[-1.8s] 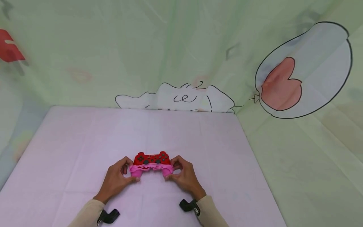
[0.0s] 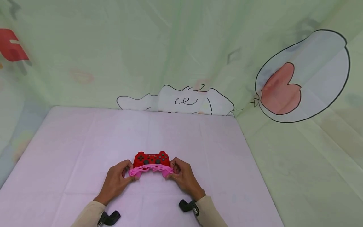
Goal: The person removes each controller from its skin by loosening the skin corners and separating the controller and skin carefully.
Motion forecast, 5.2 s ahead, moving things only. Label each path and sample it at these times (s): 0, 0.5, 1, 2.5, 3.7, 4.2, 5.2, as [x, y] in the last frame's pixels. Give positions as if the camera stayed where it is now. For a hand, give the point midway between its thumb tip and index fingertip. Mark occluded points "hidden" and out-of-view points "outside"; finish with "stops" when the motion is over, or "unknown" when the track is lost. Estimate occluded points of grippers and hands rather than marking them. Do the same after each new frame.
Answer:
red game controller: [151, 160] [151, 157] [150, 150] stops
pink silicone controller skin: [151, 168] [150, 169] [151, 170] [145, 178] [159, 172] [160, 174] [162, 176]
left hand: [145, 173] [145, 172] [146, 170] [144, 178] [171, 167] [171, 167] [168, 164]
right hand: [176, 172] [175, 169] [174, 168] [153, 167] [173, 173] [173, 173] [179, 180]

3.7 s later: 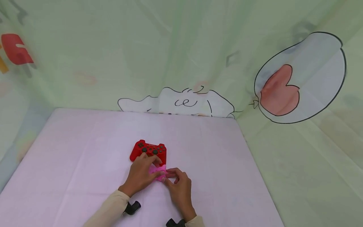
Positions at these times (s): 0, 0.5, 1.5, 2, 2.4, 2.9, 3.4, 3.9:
pink silicone controller skin: [159, 173] [160, 174] [161, 176] [150, 176] [151, 176] [139, 170] [112, 153] [95, 144]
left hand: [170, 168] [170, 168] [168, 165] [143, 174] [144, 175] [131, 168] [103, 153] [87, 142]
right hand: [172, 173] [173, 174] [179, 181] [174, 179] [175, 180] [165, 171] [140, 155] [122, 146]

